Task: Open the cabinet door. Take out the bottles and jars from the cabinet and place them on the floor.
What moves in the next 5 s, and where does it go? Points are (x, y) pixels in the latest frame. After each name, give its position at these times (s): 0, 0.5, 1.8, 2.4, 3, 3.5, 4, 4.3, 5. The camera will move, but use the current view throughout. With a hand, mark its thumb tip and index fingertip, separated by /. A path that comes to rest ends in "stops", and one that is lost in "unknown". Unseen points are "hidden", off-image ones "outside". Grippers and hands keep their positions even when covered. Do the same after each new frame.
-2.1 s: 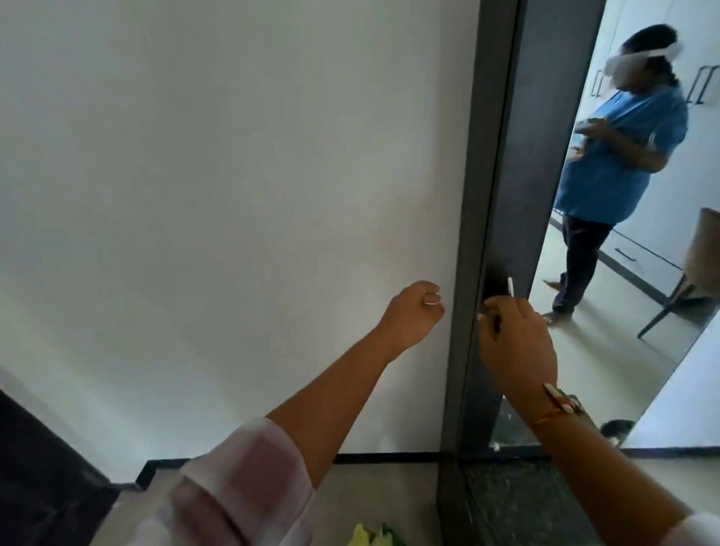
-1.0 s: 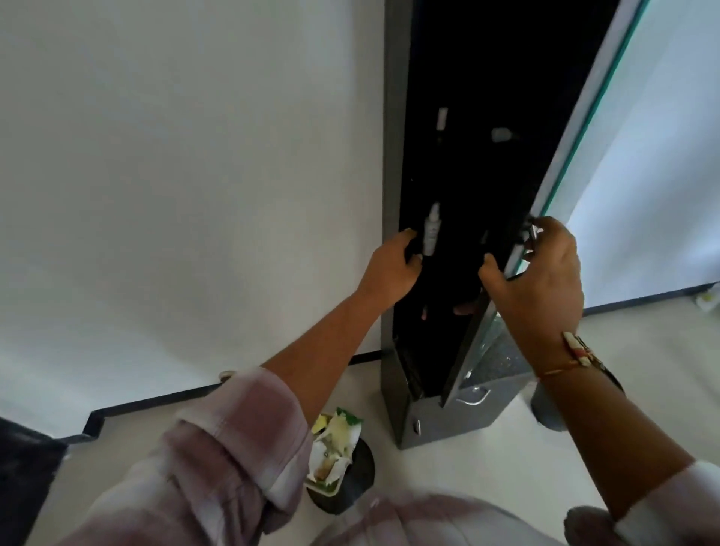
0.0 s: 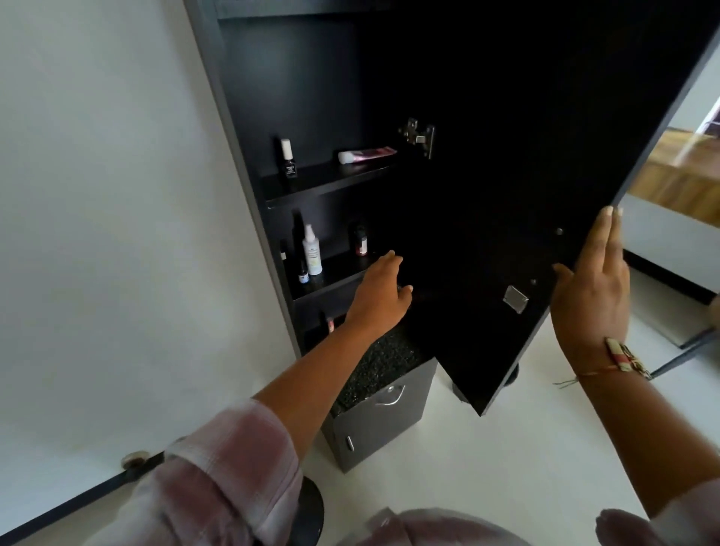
mirrored black cabinet door: (540, 180) (547, 180) (459, 214) stops
white spray bottle: (312, 251) (312, 251) (312, 243) (311, 245) (347, 263) (372, 331) (381, 333) stops
dark bottle with red and white label: (361, 240) (361, 240) (361, 240) (361, 236) (381, 249) (408, 324) (401, 332) stops
left hand: (409, 284)/(398, 254) (446, 285)/(431, 257) (337, 248)/(309, 231) (320, 232)/(314, 233) (353, 243)/(346, 242) (375, 311)/(374, 311) (385, 319)/(382, 315) (388, 318)/(384, 313) (392, 317)/(382, 304)
right hand: (566, 269)/(612, 212) (577, 259)/(623, 208) (367, 254)/(373, 234) (359, 240)/(356, 224) (375, 244)/(381, 235) (404, 317)/(403, 307) (407, 323)/(403, 322) (402, 321)/(400, 318) (402, 320)/(396, 302)

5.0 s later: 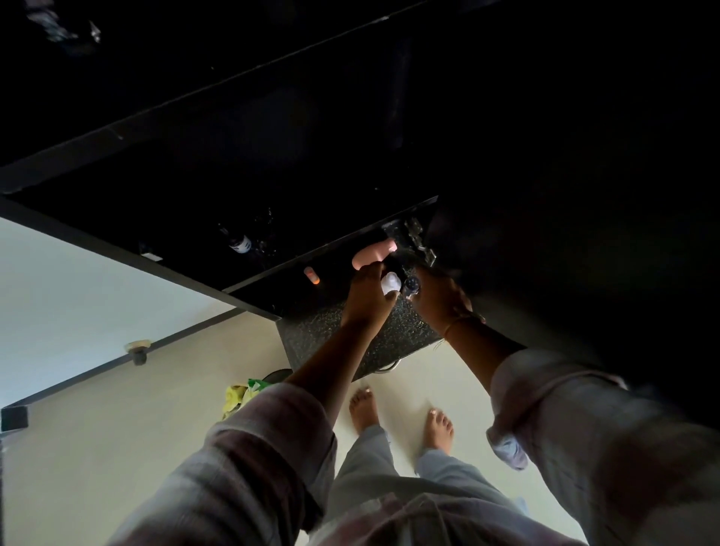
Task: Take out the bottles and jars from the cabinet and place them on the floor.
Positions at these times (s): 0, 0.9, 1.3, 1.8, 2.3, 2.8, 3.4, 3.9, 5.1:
small dark bottle with blue label: (237, 241) (237, 241) (237, 241) (238, 236) (307, 311) (350, 315) (382, 308) (417, 313) (427, 295)
left hand: (397, 293)/(384, 266) (280, 286)/(287, 286) (257, 250)/(215, 227) (240, 231)/(229, 218) (314, 318)/(312, 313) (354, 318)/(353, 308) (392, 312)/(389, 308) (416, 311)/(423, 299) (343, 306)/(326, 287)
right hand: (412, 295)/(409, 261) (343, 269)/(362, 276) (309, 236)/(316, 234) (302, 243)/(301, 224) (342, 309)/(342, 305) (379, 341)/(378, 319) (404, 331)/(410, 311) (425, 317)/(415, 306) (373, 342)/(376, 329)

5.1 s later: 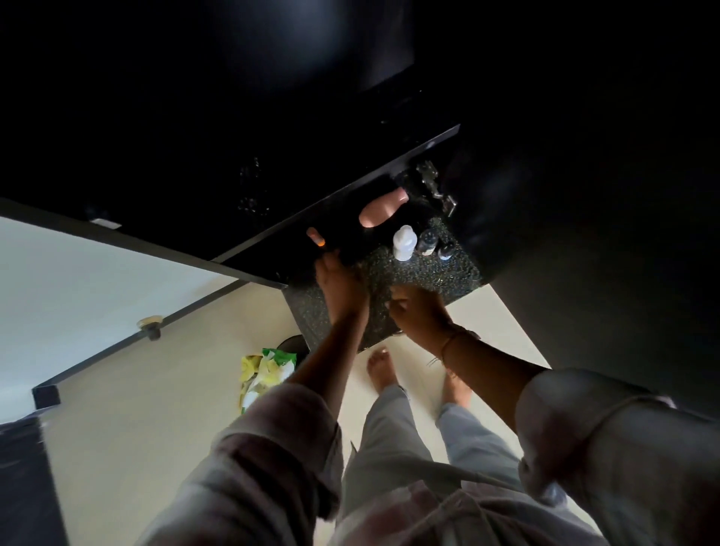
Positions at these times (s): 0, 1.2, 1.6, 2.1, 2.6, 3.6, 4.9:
small pink and orange lip balm: (316, 236) (413, 281) (462, 268) (460, 268) stops
rounded peach-pink bottle: (382, 208) (382, 208) (382, 208) (385, 207) (359, 236) (420, 278) (430, 279)
left hand: (352, 268)/(332, 249) (429, 288)/(419, 276) (365, 231)/(356, 219) (381, 217)/(360, 203) (364, 241)/(342, 240) (411, 290)/(397, 284) (391, 335)/(357, 294)
right hand: (389, 306)/(391, 291) (453, 284)/(449, 277) (458, 262)/(454, 264) (450, 264)/(453, 265) (448, 274)/(455, 272) (444, 289)/(454, 276) (406, 327)/(413, 312)

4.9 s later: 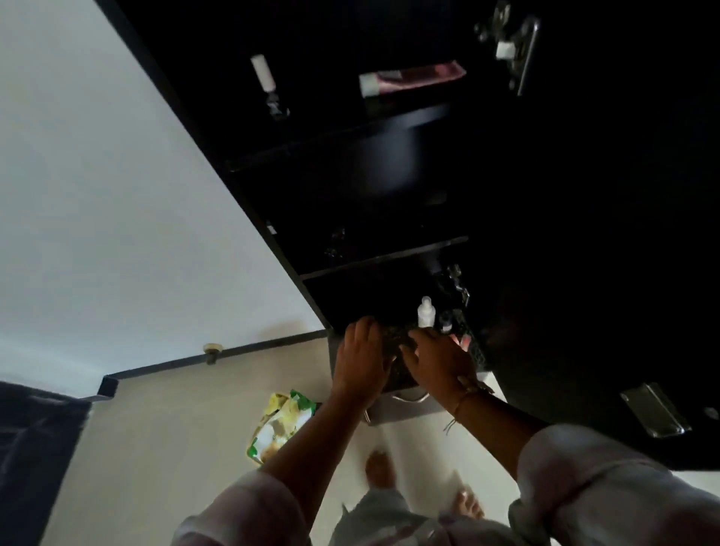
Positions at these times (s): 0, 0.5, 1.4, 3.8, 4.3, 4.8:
nail polish with pale cap: (269, 87) (269, 87) (272, 81) (403, 331) (411, 329) (419, 326)
pink tube with white cap: (412, 79) (412, 79) (394, 82) hidden hidden (455, 362)
left hand: (393, 357)/(378, 321) (346, 203)/(326, 168) (286, 87)/(268, 53) (413, 335)/(408, 331) unknown
right hand: (405, 352)/(413, 346) (360, 200)/(371, 179) (381, 93)/(384, 82) unknown

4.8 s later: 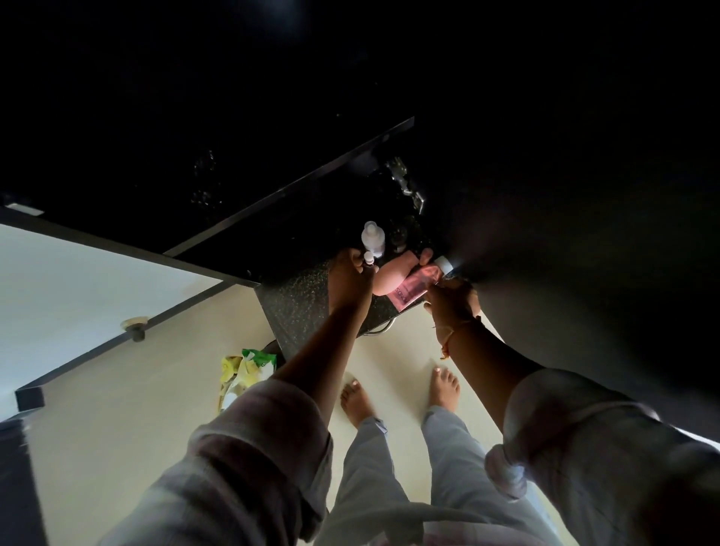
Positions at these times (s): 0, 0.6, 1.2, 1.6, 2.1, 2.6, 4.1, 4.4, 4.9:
blue lotion bottle: hidden hidden hidden hidden hidden hidden (335, 297) (331, 283) (347, 269)
small pink bottle with black band: hidden hidden hidden hidden hidden hidden (429, 313) (422, 306) (421, 293)
left hand: (375, 267)/(364, 258) (323, 238)/(335, 234) unknown
right hand: (427, 281)/(432, 285) (379, 220)/(388, 241) unknown

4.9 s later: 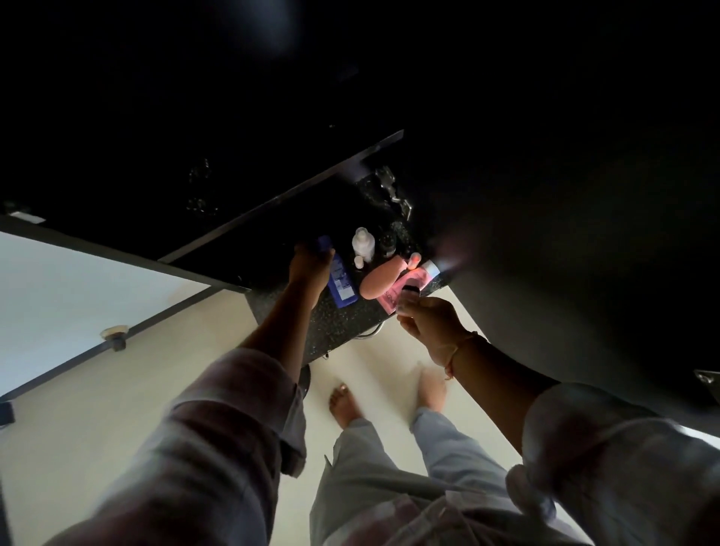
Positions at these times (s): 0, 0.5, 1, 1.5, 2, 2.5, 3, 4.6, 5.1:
blue lotion bottle: (338, 274) (344, 266) (347, 267) (348, 266) (352, 261) (357, 256) (358, 253) (351, 285) (351, 285)
small pink bottle with black band: (409, 296) (407, 286) (408, 281) (407, 278) (409, 277) (410, 276) (413, 273) (412, 298) (412, 298)
left hand: (333, 251)/(317, 249) (341, 274)/(334, 266) (341, 279)/(338, 268) (339, 275)/(331, 253) (343, 266)/(337, 251) (346, 262)/(343, 244) (352, 263)/(346, 246) (225, 392)/(214, 341) (235, 508)/(219, 475)
right hand: (401, 299)/(400, 308) (403, 297)/(403, 300) (400, 290)/(403, 287) (403, 288)/(406, 293) (405, 284)/(406, 292) (403, 274)/(408, 286) (400, 282)/(405, 286) (311, 354)/(297, 313) (263, 475)/(245, 426)

